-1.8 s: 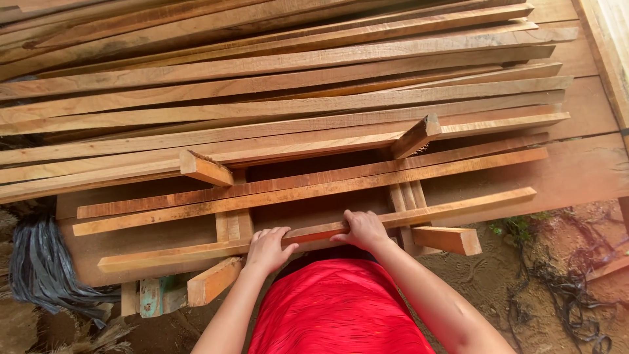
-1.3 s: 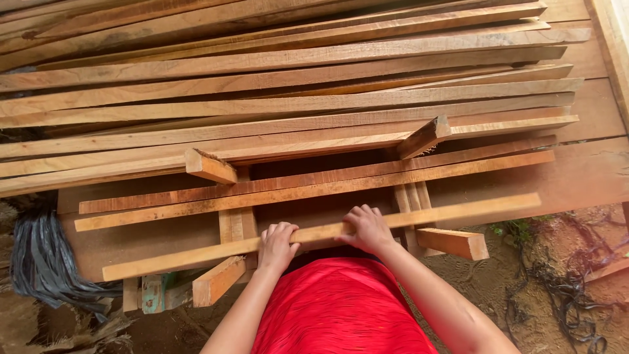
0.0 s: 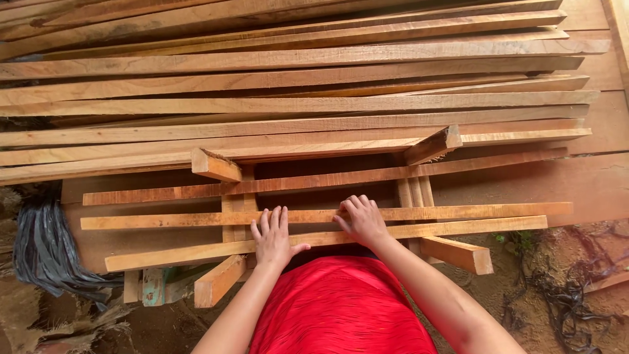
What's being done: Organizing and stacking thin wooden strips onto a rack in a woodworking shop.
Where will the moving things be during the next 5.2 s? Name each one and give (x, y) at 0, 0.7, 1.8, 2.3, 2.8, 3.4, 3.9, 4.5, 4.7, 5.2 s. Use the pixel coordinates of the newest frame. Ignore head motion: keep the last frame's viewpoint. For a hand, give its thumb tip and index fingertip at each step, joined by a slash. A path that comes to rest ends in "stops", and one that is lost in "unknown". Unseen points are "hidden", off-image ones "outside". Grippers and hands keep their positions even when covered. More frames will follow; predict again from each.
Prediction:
orange wooden strip: (326, 215) (331, 227) stops
reddish saw-marked wooden strip: (324, 180) (324, 180) (324, 180) (324, 180) (324, 180) (324, 180) (326, 209) stops
left hand: (309, 248)/(282, 207) (306, 251)/(305, 243) (306, 252)/(285, 223) (309, 252)/(289, 221) (306, 250)/(287, 219) stops
right hand: (336, 217)/(344, 211) (327, 232)/(340, 221) (318, 242)/(334, 224) (321, 236)/(334, 222) (314, 238)/(344, 228) (317, 204)/(328, 179) (320, 224)/(334, 199) (325, 216)/(340, 209) (328, 210)/(339, 200) (323, 214)/(334, 200)

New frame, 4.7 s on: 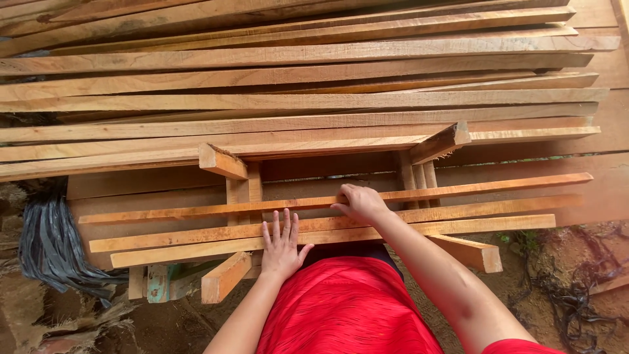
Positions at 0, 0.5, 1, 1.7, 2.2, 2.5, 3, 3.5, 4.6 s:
left hand: (312, 245)/(294, 214) (311, 242)/(294, 211) (312, 246)/(294, 214) (311, 245)/(292, 216) (310, 246)/(292, 216) (310, 245)/(290, 214) (308, 242)/(291, 214) (305, 239)/(297, 222) (308, 240)/(287, 195)
right hand: (332, 206)/(344, 195) (328, 209)/(338, 195) (326, 200)/(332, 191) (314, 228)/(333, 221) (313, 230)/(332, 221) (316, 225)/(328, 214) (324, 224)/(335, 213) (326, 208)/(334, 190) (321, 208)/(336, 199)

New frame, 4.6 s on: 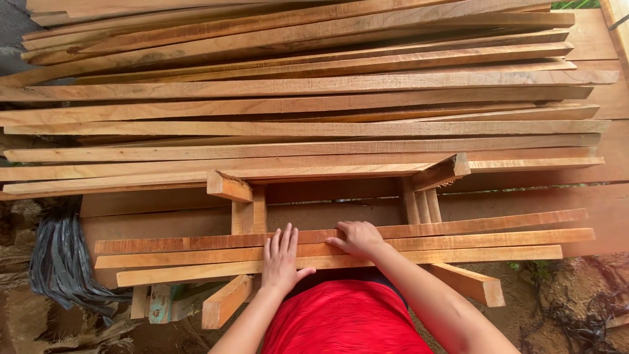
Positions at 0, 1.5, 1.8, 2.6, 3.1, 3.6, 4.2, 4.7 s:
long pale wooden strip: (316, 86) (328, 85) (331, 104) (331, 144) stops
reddish pointed wooden strip: hidden hidden (315, 78) (315, 78) (310, 93) (314, 111) stops
left hand: (314, 271)/(294, 226) (287, 117)/(271, 76) (279, 123)/(272, 99) (290, 109)/(275, 85) (283, 111)/(275, 91) (296, 110)/(284, 112) (293, 112)/(280, 97) (295, 117)/(286, 105)
right hand: (327, 240)/(342, 231) (353, 113)/(365, 75) (363, 121)/(369, 102) (363, 104)/(374, 76) (368, 105)/(377, 84) (370, 105)/(380, 107) (368, 99)/(376, 86) (367, 106)/(377, 90)

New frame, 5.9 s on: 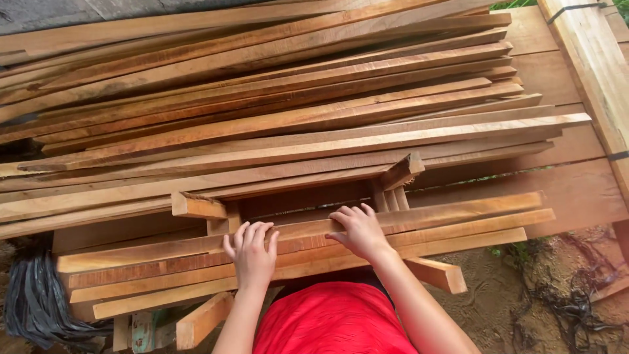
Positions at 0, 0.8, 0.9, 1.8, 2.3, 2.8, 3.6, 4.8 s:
shorter brown tapered wooden strip: (307, 231) (319, 213) (318, 219) (320, 231) stops
left hand: (279, 236)/(271, 224) (310, 281)/(305, 246) stops
right hand: (330, 236)/(334, 217) (315, 212)/(319, 206) (316, 219)/(321, 212) (314, 237)/(325, 224) (313, 240)/(319, 225) (313, 238)/(320, 225) (306, 233)/(318, 224) (301, 244)/(325, 233)

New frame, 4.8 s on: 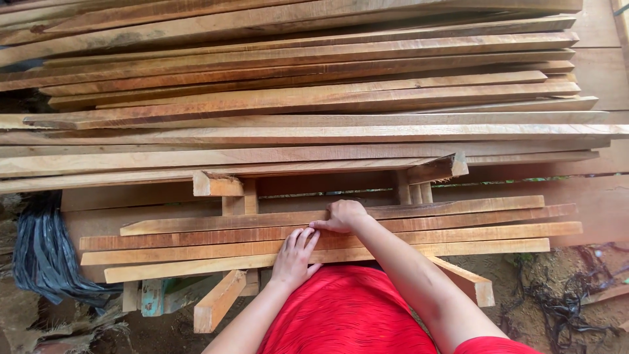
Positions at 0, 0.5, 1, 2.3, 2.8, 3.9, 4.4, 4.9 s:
orange wooden strip: (331, 243) (331, 243) (331, 243) (349, 215) (327, 229) (326, 237) stops
reddish saw-marked wooden strip: (328, 230) (328, 230) (330, 227) (331, 203) (331, 203) (333, 204) (333, 218) (333, 216)
shorter brown tapered wooden strip: (333, 216) (332, 195) stops
left hand: (319, 264)/(316, 231) (318, 264)/(319, 240) (316, 262)/(317, 243) (316, 264)/(316, 257) (316, 264)/(315, 258) (310, 261)/(303, 231) stops
right hand: (311, 226)/(336, 217) (316, 192)/(323, 185) (320, 239)/(338, 219) (324, 232)/(331, 210) (325, 227)/(332, 218) (333, 213)/(344, 193) (331, 221)/(341, 210) (328, 219)/(343, 209)

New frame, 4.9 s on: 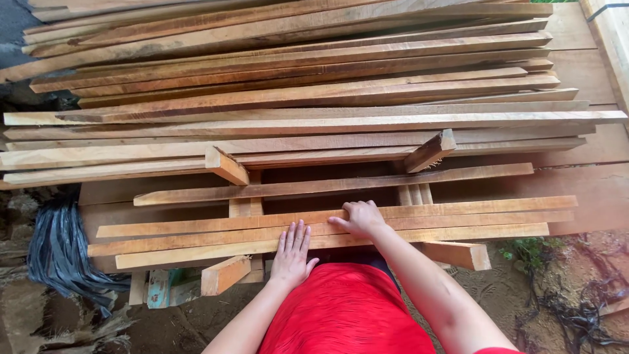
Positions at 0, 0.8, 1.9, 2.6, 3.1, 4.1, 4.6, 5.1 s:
shorter brown tapered wooden strip: (333, 185) (333, 185) (333, 185) (331, 185) (326, 208) stops
left hand: (318, 260)/(306, 227) (317, 262)/(306, 226) (320, 255)/(308, 221) (318, 257)/(312, 223) (319, 255)/(311, 221) (322, 250)/(309, 217) (326, 245)/(305, 217) (304, 258)/(289, 230)
right hand: (331, 218)/(345, 209) (324, 223)/(335, 210) (322, 223)/(333, 208) (327, 193)/(337, 176) (330, 215)/(338, 199) (340, 242)/(358, 202) (354, 253)/(362, 216) (358, 260)/(365, 222)

